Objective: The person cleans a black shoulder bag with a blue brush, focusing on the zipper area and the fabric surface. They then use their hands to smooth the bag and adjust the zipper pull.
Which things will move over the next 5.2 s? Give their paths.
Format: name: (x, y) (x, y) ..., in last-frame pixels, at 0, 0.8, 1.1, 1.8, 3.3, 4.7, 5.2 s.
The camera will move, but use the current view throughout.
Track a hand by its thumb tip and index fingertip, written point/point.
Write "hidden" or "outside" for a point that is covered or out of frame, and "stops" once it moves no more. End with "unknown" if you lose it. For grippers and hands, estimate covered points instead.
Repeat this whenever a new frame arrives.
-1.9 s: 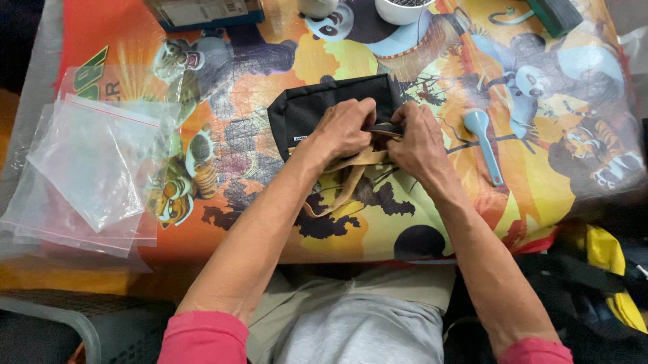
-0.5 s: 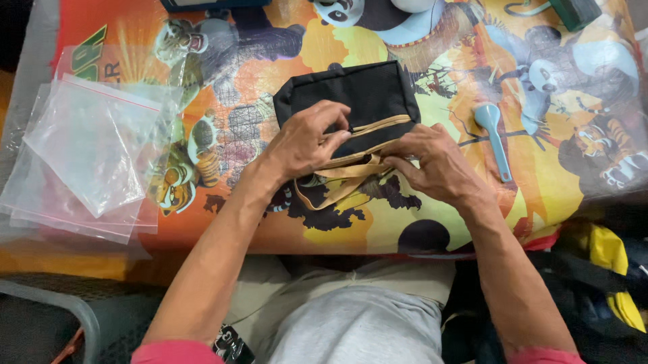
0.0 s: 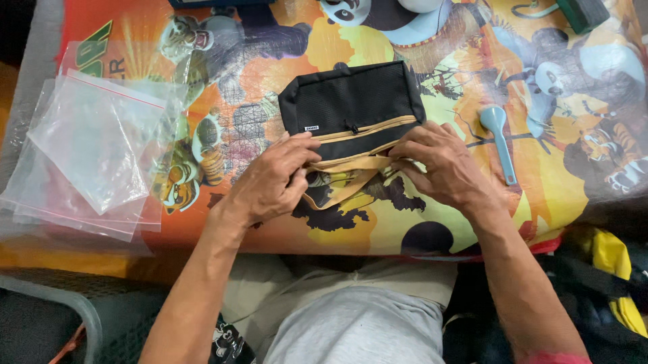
left hand: (308, 170)/(319, 166) (294, 181)/(294, 172) (295, 175)/(295, 173) (309, 177)/(304, 179) (314, 178)/(308, 178) (319, 179)/(313, 178) (319, 180)/(311, 180)
right hand: (391, 164)/(389, 157) (391, 156)/(396, 159) (393, 159)/(392, 152) (406, 148)/(403, 156) (384, 170)/(402, 151) (412, 142)/(410, 150) (408, 135)/(409, 133)

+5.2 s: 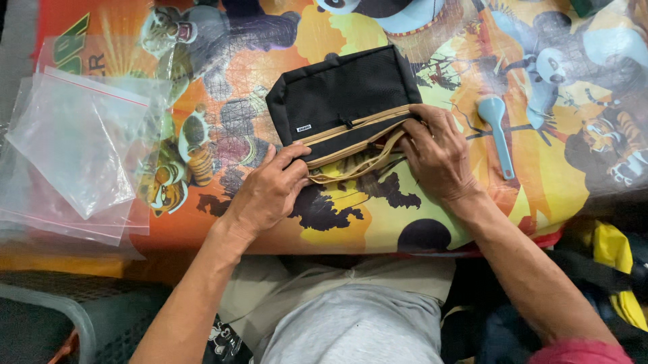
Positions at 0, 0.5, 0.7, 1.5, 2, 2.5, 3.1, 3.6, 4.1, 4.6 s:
left hand: (311, 178)/(303, 178) (310, 178)/(302, 178) (310, 178)/(304, 177) (309, 177)/(301, 178) (310, 178)/(300, 177) (309, 177)/(301, 176) (319, 181)/(307, 173) (359, 160)/(359, 156) (360, 162)/(359, 154) (350, 157)/(358, 148)
right hand: (402, 129)/(403, 127) (412, 135)/(405, 130) (398, 133)/(396, 144) (405, 131)/(384, 137) (418, 133)/(408, 147) (408, 150)/(392, 147) (410, 147)/(421, 153) (420, 150)/(411, 150) (424, 148)/(415, 148) (419, 150)/(403, 151)

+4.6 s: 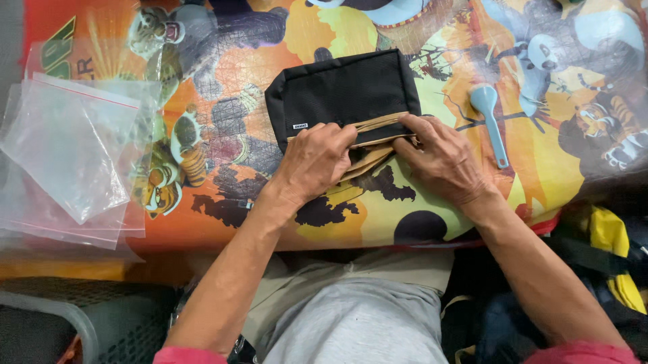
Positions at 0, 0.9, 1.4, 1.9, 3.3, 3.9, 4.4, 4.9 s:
black shoulder bag with tan zippers and strap: (343, 107) (340, 108) (340, 111) (335, 110) (337, 122) stops
left hand: (341, 153)/(348, 143) (346, 153)/(356, 143) (347, 150)/(351, 144) (342, 153)/(345, 147) (381, 152)/(380, 146) (383, 155)/(382, 152) stops
right hand: (408, 142)/(392, 144) (379, 150)/(395, 150) (362, 156)/(371, 153) (398, 147)/(406, 148) (404, 149)/(408, 150) (409, 148)/(431, 133) (408, 139)/(423, 125) (407, 145)/(423, 112)

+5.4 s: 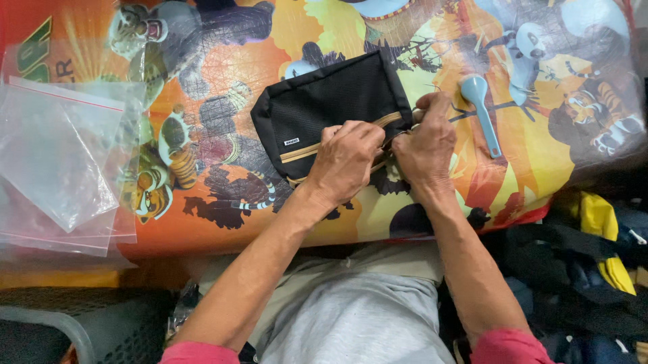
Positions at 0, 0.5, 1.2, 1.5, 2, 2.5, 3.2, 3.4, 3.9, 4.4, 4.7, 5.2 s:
left hand: (375, 149)/(380, 145) (381, 144)/(375, 143) (384, 144)/(379, 146) (381, 143)/(376, 144) (379, 152)/(377, 145) (367, 152)/(370, 145) (350, 142)/(340, 123) (348, 144)/(329, 100) (345, 135)/(329, 85) (343, 133)/(327, 87) (370, 118)/(354, 72) (374, 121)/(359, 78)
right hand: (405, 128)/(423, 106) (397, 147)/(417, 148) (407, 140)/(406, 140) (397, 138)/(393, 141) (387, 145)/(391, 145) (396, 139)/(409, 140) (343, 117)/(343, 80) (334, 129)/(340, 86) (333, 120)/(342, 76) (336, 126)/(342, 78) (383, 51)/(384, 40) outside

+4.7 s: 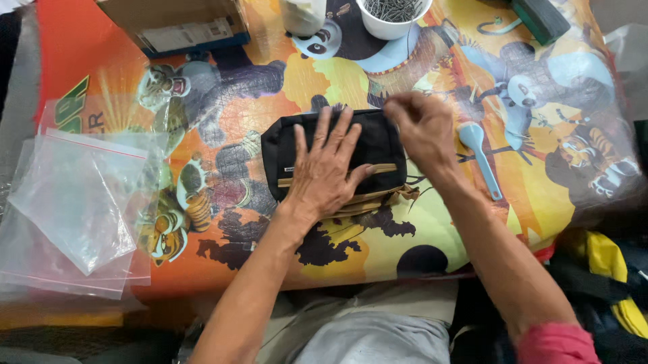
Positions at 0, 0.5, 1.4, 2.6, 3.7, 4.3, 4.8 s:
thin silver wire pieces: hidden hidden (340, 118) (326, 113) (322, 116) (329, 116) (333, 114)
left hand: (375, 168)/(359, 126) (379, 168)/(363, 129) (332, 107)/(326, 100) (319, 99)/(316, 92) (309, 97)/(301, 83) (309, 103)/(298, 83) (310, 107)/(301, 85)
right hand: (385, 107)/(385, 98) (407, 33)/(416, 28) (343, 113)/(346, 107) (334, 120)/(332, 122) (336, 132)/(332, 128) (349, 123)/(343, 111) (359, 116)/(354, 112)

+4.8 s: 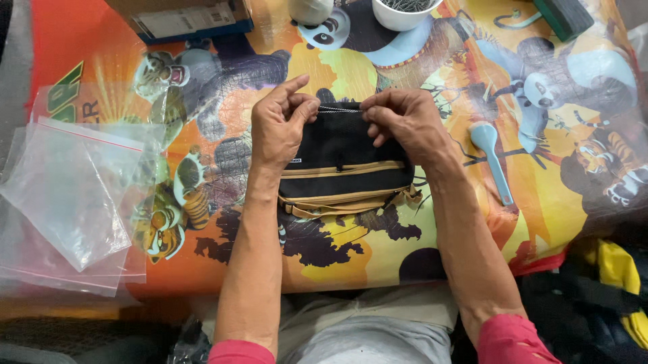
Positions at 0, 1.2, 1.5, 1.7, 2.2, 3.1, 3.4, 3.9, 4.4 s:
thin silver wire pieces: (340, 109) (347, 113) (350, 112) (351, 112) (340, 116) (342, 118) (343, 117) (389, 123) (412, 208)
left hand: (316, 101)/(307, 77) (323, 114)/(306, 81) (322, 112)/(313, 87) (328, 111)/(324, 92) (336, 116)/(326, 106) (340, 118)/(332, 110) (342, 119)/(335, 112) (348, 127)/(342, 121) (408, 211)/(393, 192)
right hand: (368, 112)/(362, 107) (374, 111)/(375, 102) (379, 110)/(377, 103) (385, 103)/(375, 98) (341, 124)/(340, 119) (344, 122)/(346, 121) (345, 122)/(349, 118) (399, 125)/(400, 130) (419, 208)/(415, 214)

